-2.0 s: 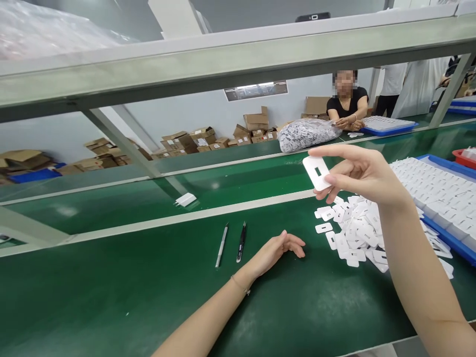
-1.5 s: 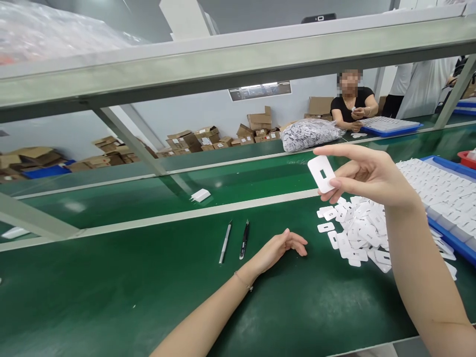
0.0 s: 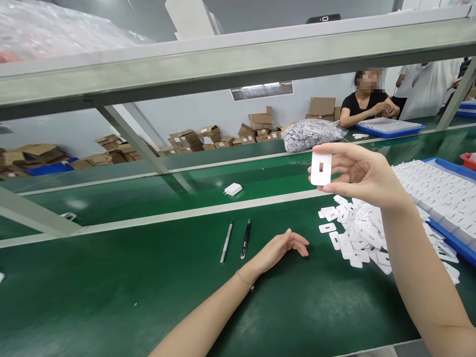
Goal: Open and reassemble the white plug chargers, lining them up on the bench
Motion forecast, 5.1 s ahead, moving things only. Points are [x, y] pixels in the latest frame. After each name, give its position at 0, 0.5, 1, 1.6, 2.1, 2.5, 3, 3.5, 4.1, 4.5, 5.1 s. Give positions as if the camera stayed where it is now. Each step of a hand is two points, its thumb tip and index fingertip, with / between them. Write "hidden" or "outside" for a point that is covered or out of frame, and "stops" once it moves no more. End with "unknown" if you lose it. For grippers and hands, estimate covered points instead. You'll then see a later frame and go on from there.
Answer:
white slotted cover plate: [321, 168] [348, 152] [365, 138] [319, 180] [299, 238] [298, 237] [301, 243] [300, 240] [302, 251] [300, 243] [292, 235]
white plug charger: [234, 189] [234, 189] [254, 183] [283, 229] [289, 240] [284, 237] [286, 241] [274, 238] [269, 246] [272, 246] [278, 242]
left hand: [291, 229]/[308, 245] [293, 229]/[309, 247] [264, 184]/[255, 180] [295, 241]/[290, 220] [303, 251]/[298, 230] [302, 249]/[302, 228] [303, 253]/[304, 226] [304, 252]/[299, 230] [306, 257]/[300, 232] [303, 250]/[302, 238] [293, 237]/[299, 243]
right hand: [322, 190]/[309, 152] [348, 173]/[344, 134] [361, 159]/[368, 116] [316, 184]/[312, 175] [297, 237]/[293, 231] [297, 239]/[293, 228] [298, 244]/[293, 224] [294, 243]/[293, 221] [300, 248]/[291, 237] [300, 237]/[292, 236] [301, 230]/[291, 225]

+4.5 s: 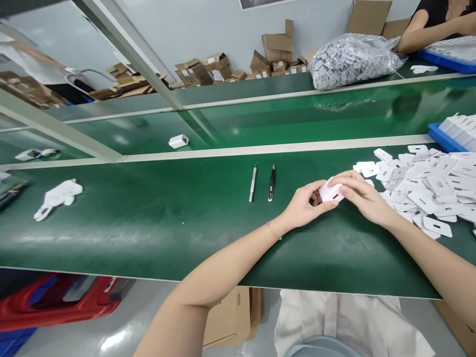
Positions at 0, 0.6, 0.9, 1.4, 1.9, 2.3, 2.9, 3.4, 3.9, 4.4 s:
white slotted cover plate: [335, 194] [326, 185] [326, 186] [331, 192] [333, 200] [333, 191] [323, 190] [327, 194] [330, 197] [333, 202]
white plug charger: [331, 192] [337, 189] [337, 195] [349, 198] [341, 202] [332, 195] [338, 195] [335, 193] [326, 194] [339, 194]
left hand: [339, 202]/[335, 190] [329, 188]/[330, 195] [329, 189]/[325, 201] [335, 197]/[330, 200] [338, 206]/[335, 186] [340, 199]/[336, 193] [329, 195]/[333, 194] [336, 199]/[331, 187] [337, 200]/[332, 189] [339, 206]/[332, 183]
right hand: [339, 188]/[326, 187] [342, 181]/[325, 175] [334, 188]/[322, 179] [338, 192]/[325, 187] [341, 192]/[326, 188] [337, 180]/[326, 186] [334, 195]/[326, 179] [337, 192]/[324, 179] [337, 194]/[322, 183] [341, 197]/[328, 188]

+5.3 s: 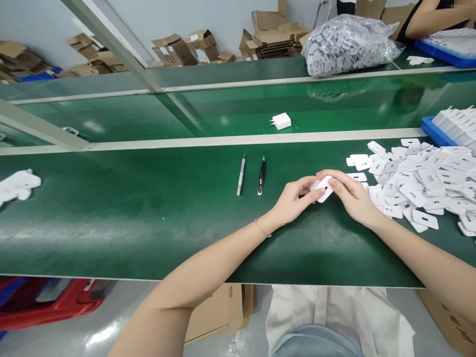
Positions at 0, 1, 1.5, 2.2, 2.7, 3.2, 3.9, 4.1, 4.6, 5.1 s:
white slotted cover plate: [325, 188] [326, 193] [300, 168] [302, 175] [329, 190] [356, 167] [343, 181] [339, 184] [330, 188] [326, 200]
white plug charger: [322, 188] [317, 184] [298, 167] [300, 170] [324, 188] stops
white plug charger: [282, 121] [282, 121] [311, 121] [309, 158] [315, 158] stops
left hand: [329, 189]/[329, 186] [314, 180]/[327, 195] [309, 174]/[298, 164] [314, 180]/[297, 172] [332, 212]/[327, 175] [329, 207]/[326, 178] [329, 206]/[323, 177] [329, 209]/[327, 177] [329, 207]/[327, 172] [325, 208]/[319, 169]
right hand: [329, 179]/[315, 179] [327, 192]/[320, 176] [306, 119]/[312, 111] [314, 181]/[298, 152] [329, 202]/[322, 177] [361, 163]/[363, 158] [343, 178]/[346, 168] [339, 184]/[341, 175] [331, 189]/[327, 178] [325, 202]/[320, 171]

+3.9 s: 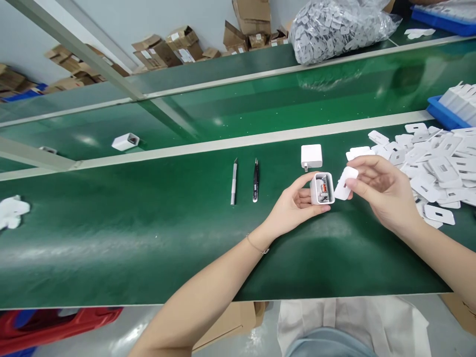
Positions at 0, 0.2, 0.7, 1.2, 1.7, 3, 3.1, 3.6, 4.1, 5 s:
white slotted cover plate: [346, 183] [342, 188] [331, 192] [328, 204] [324, 195] [323, 206] stops
white plug charger: [322, 188] [324, 190] [321, 191] [321, 192] [314, 193] [319, 190] [321, 187] [321, 184] [322, 193] [304, 178]
left hand: [331, 211]/[322, 176] [332, 213]/[326, 177] [332, 212]/[326, 171] [327, 212]/[316, 170] [332, 216]/[316, 181] [328, 208]/[315, 165] [327, 206]/[312, 166] [321, 203]/[314, 166] [325, 215]/[318, 181] [311, 186]/[306, 171]
right hand: [345, 180]/[347, 167] [340, 188]/[343, 176] [332, 192]/[327, 180] [327, 207]/[317, 173] [326, 209]/[315, 195] [328, 202]/[319, 167] [330, 200]/[321, 165] [332, 198]/[319, 169] [336, 207]/[313, 190] [324, 215]/[318, 207]

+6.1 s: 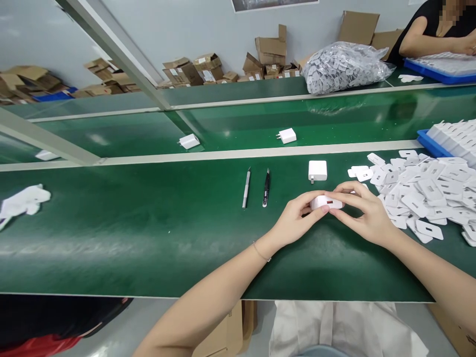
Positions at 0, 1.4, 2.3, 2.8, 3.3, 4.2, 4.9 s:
white slotted cover plate: [330, 202] [330, 220] [315, 198] [292, 180] [293, 179] [323, 202] [323, 206]
white plug charger: [324, 203] [328, 202] [309, 192] [284, 175] [287, 173] [320, 195] [319, 199]
white plug charger: [287, 136] [287, 136] [287, 136] [301, 155] [311, 168] [316, 163] [316, 163]
left hand: [329, 208]/[332, 196] [332, 221]/[323, 192] [315, 191]/[311, 182] [271, 169]/[288, 173] [276, 168]/[292, 171] [320, 202]/[317, 180] [317, 204]/[316, 190]
right hand: [333, 211]/[322, 197] [339, 217]/[321, 203] [316, 185]/[301, 183] unknown

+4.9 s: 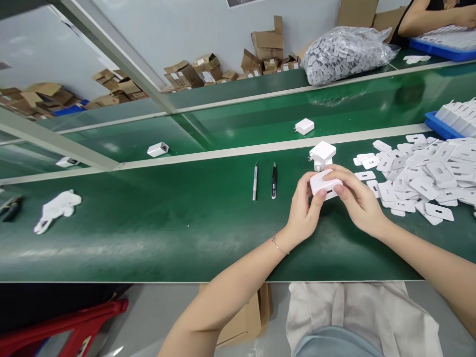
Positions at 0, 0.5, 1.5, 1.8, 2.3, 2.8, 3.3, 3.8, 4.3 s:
white slotted cover plate: [329, 191] [321, 187] hidden hidden [328, 199] [328, 191] [330, 193] [325, 190] [331, 196]
white plug charger: [326, 184] [319, 186] [289, 166] [310, 175] [326, 188] [327, 178] [326, 179] [322, 179] [329, 182]
white plug charger: [305, 126] [305, 126] [319, 142] [323, 145] stops
left hand: [324, 189]/[322, 177] [330, 186]/[327, 183] [286, 158]/[298, 161] [318, 181]/[308, 169] [335, 201]/[321, 170] [329, 192]/[321, 166] [331, 194]/[322, 166] [326, 189]/[320, 166] [329, 197]/[324, 169]
right hand: [334, 187]/[319, 181] [323, 175]/[314, 175] [316, 157]/[306, 137] [314, 193]/[310, 157] [333, 200]/[313, 177] [338, 191]/[324, 171] [339, 190]/[318, 181] [334, 186]/[319, 185] [337, 194]/[323, 187]

